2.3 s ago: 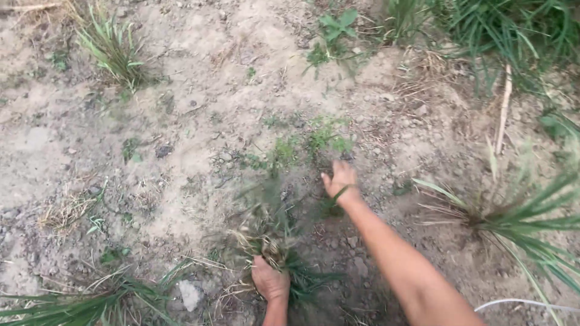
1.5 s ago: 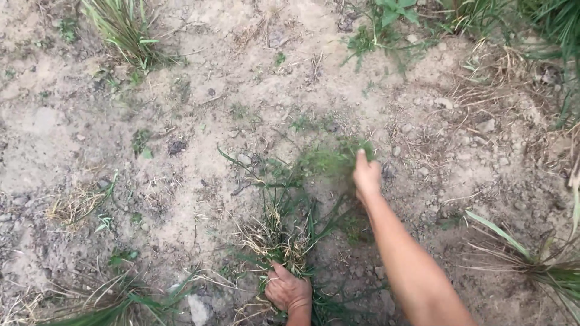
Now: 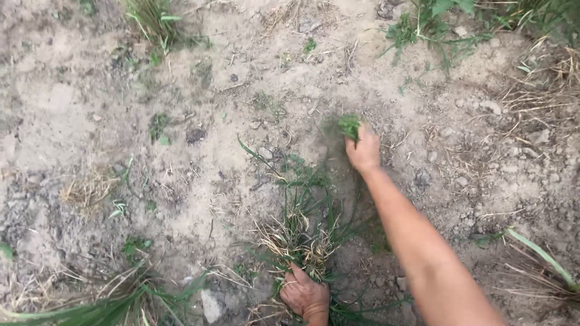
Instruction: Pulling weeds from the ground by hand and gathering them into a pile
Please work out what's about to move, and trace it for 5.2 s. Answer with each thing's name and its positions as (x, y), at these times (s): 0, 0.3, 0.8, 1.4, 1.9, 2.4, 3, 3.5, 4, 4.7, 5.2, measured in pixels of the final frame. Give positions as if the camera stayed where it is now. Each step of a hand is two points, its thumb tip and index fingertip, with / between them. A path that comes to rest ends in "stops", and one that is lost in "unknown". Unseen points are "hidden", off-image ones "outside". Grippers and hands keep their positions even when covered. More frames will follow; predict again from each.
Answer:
large bundle of grass weeds with dry roots: (301, 246) (300, 246) (301, 246) (299, 243) (296, 247) (298, 246) (293, 240) (170, 181) (257, 83) (361, 83) (358, 88)
handful of small leafy weeds: (348, 128) (342, 126) (351, 136) (323, 191) (288, 174) (324, 159) (453, 202) (391, 237) (519, 179) (427, 174) (393, 124)
left hand: (314, 276)/(288, 260) (319, 272)/(288, 262) (316, 273)/(290, 258) (317, 272)/(287, 255) (319, 275)/(288, 258) (312, 272)/(287, 259) (291, 264)/(267, 253) (181, 194)/(149, 176) (257, 69)/(228, 52) (368, 95)/(349, 72) (366, 103)/(359, 93)
right hand: (355, 129)/(355, 119) (344, 131)/(347, 118) (355, 140)/(360, 128) (333, 192)/(333, 185) (303, 172)/(301, 163) (333, 161)/(333, 155) (445, 226)/(462, 219) (410, 234)/(413, 223) (490, 178)/(495, 177) (427, 178)/(432, 170) (392, 134)/(393, 106)

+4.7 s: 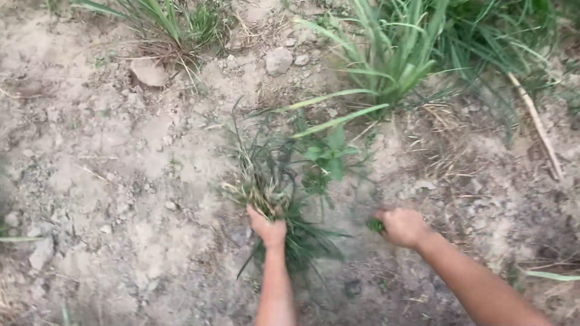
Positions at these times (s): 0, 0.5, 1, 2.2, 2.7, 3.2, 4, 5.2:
large bundle of grass weeds with dry roots: (267, 199) (268, 204) (268, 197) (267, 197) (265, 198) (266, 196) (335, 166) (333, 177)
handful of small leafy weeds: (376, 225) (319, 210) (334, 188) (303, 180) (315, 199) (382, 132) (395, 149) (494, 137)
broad-leaved weed: (331, 154) (331, 154) (344, 150) hidden hidden (360, 139) hidden hidden
left hand: (281, 203)/(250, 199) (286, 211)/(273, 206) (281, 207)/(264, 200) (283, 206)/(267, 198) (282, 205)/(271, 196) (280, 201)/(269, 194) (342, 181)/(331, 169) (340, 195)/(319, 179)
right hand: (380, 230)/(376, 217) (327, 218)/(306, 196) (340, 198)/(341, 198) (315, 175)/(309, 170) (329, 194)/(329, 188) (369, 130)/(369, 135) (406, 142)/(396, 127) (480, 142)/(488, 132)

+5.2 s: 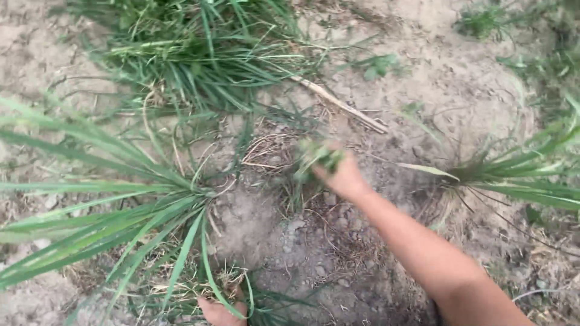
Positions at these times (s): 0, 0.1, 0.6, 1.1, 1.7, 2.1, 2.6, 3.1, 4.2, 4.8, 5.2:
large bundle of grass weeds with dry roots: (210, 288) (219, 288) (200, 288) (356, 208) (178, 75) outside stops
handful of small leafy weeds: (317, 159) (356, 150) (378, 151) (421, 195) hidden hidden hidden hidden hidden hidden hidden
thin grass weed with pale stalk: hidden hidden hidden hidden hidden (364, 70) (375, 94) (376, 46) (336, 54) (335, 58) (337, 60)
small bunch of grass with white stems: hidden hidden hidden hidden hidden hidden hidden hidden (392, 89) (369, 85) (378, 79)
left hand: (237, 283)/(206, 283) (237, 279)/(209, 279) (208, 283)/(189, 293) (403, 235)/(381, 231) (248, 60)/outside (324, 76)/(305, 71) (358, 82)/(354, 80) (358, 91)/(356, 90) (335, 60)/(342, 71) (334, 70)/(350, 73) (336, 72)/(350, 75)
right hand: (310, 170)/(309, 157) (344, 152)/(346, 145) (371, 158)/(375, 153) (429, 209)/(400, 211) (467, 177)/(446, 174) (393, 85)/(387, 91) (349, 96)/(346, 91) (378, 75)/(377, 78) (364, 84)/(368, 96) (370, 91)/(378, 90) (391, 78)/(388, 84)

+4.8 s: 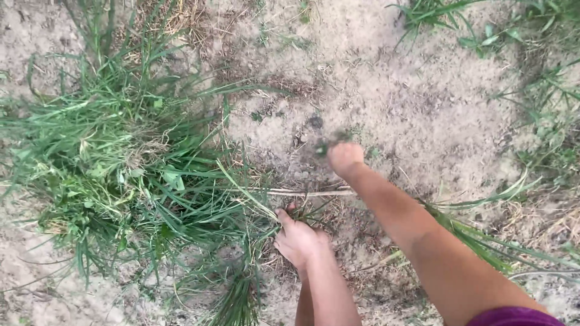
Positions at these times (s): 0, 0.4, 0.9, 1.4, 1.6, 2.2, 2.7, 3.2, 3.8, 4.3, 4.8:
thin grass weed with pale stalk: (272, 214) (273, 216) (266, 212) (186, 262) (203, 236) (293, 177) (335, 142) (389, 221) (384, 229) (384, 218) (390, 212)
small bunch of grass with white stems: (328, 145) (335, 138) (343, 173) (462, 252) (502, 292) (514, 294) (488, 265) (425, 216) (513, 208) (498, 201) outside
left hand: (277, 213)/(292, 205) (278, 216)/(292, 210) (274, 219)/(289, 213) (201, 263)/(207, 252) (209, 244)/(210, 239) (277, 180)/(276, 186) (328, 147)/(325, 139) (388, 245)/(402, 224) (383, 231)/(375, 229) (382, 215)/(378, 214) (385, 231)/(391, 227)
right hand: (329, 161)/(338, 150) (345, 146)/(346, 143) (347, 183)/(358, 187) (459, 260)/(461, 267) (497, 292)/(499, 297) (506, 303)/(511, 306) (482, 267)/(487, 272) (432, 224)/(436, 207) (495, 212)/(491, 213) (496, 204)/(493, 204) outside

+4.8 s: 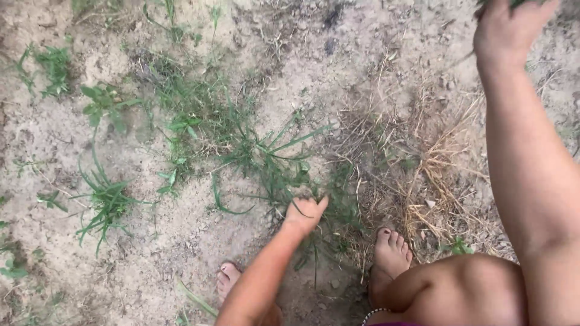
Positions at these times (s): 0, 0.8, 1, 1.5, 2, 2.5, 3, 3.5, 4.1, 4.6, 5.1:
thin grass weed with pale stalk: (306, 192) (292, 217) (290, 217) (311, 151) (307, 197) (313, 196) (346, 198) (180, 171) (214, 131) (266, 138) (292, 138)
small bunch of grass with white stems: (498, 4) (324, 199) (334, 207) (524, 23) (478, 27) (442, 56) (417, 67) (358, 138) (336, 122) (367, 139) (373, 127)
left hand: (316, 213)/(323, 203) (314, 227)/(313, 228) (311, 229)/(311, 228) (305, 162)/(298, 154) (337, 210)/(340, 206) (344, 217)/(347, 211) (335, 204)/(329, 205) (202, 178)/(197, 180) (219, 128)/(223, 140) (271, 146)/(262, 145) (289, 146)/(291, 143)
right hand: outside (335, 191)/(338, 192) (348, 193)/(347, 192) outside (457, 31)/(458, 39) (417, 63)/(418, 72) (397, 77)/(398, 81) (373, 128)/(359, 123) (355, 121)/(350, 111) (383, 132)/(375, 126) (382, 130)/(377, 118)

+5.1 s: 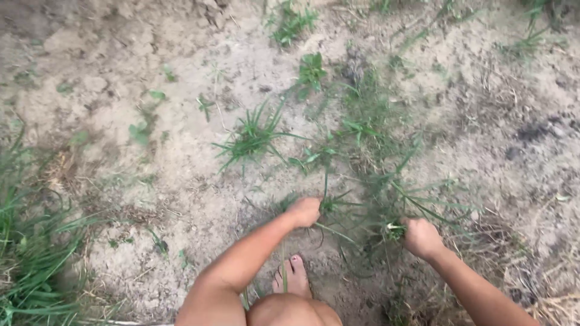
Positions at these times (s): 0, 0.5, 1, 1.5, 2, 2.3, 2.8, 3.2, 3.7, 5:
small bunch of grass with white stems: (394, 229) (403, 214) (402, 210) (425, 205) (395, 209) (395, 211) (394, 223) (401, 202) (403, 229) (313, 215)
spiky green grass tuft: (252, 139) (256, 133) (277, 134) (277, 144) (300, 139) (306, 139) (269, 156) (232, 185) (271, 176) (249, 210)
left hand: (317, 213)/(319, 210) (268, 150)/(240, 144) (280, 140)/(274, 148) (263, 163)/(258, 165) (305, 146)/(286, 142) (302, 141)/(290, 151) (273, 151)/(280, 152) (252, 185)/(252, 187) (288, 171)/(287, 166) (244, 210)/(242, 204)
right hand: (402, 235)/(400, 223) (403, 222)/(404, 213) (393, 217)/(396, 213) (406, 208)/(409, 199) (388, 214)/(390, 209) (385, 216)/(390, 208) (388, 229)/(395, 218) (384, 214)/(390, 206) (390, 234)/(394, 229) (329, 218)/(322, 194)

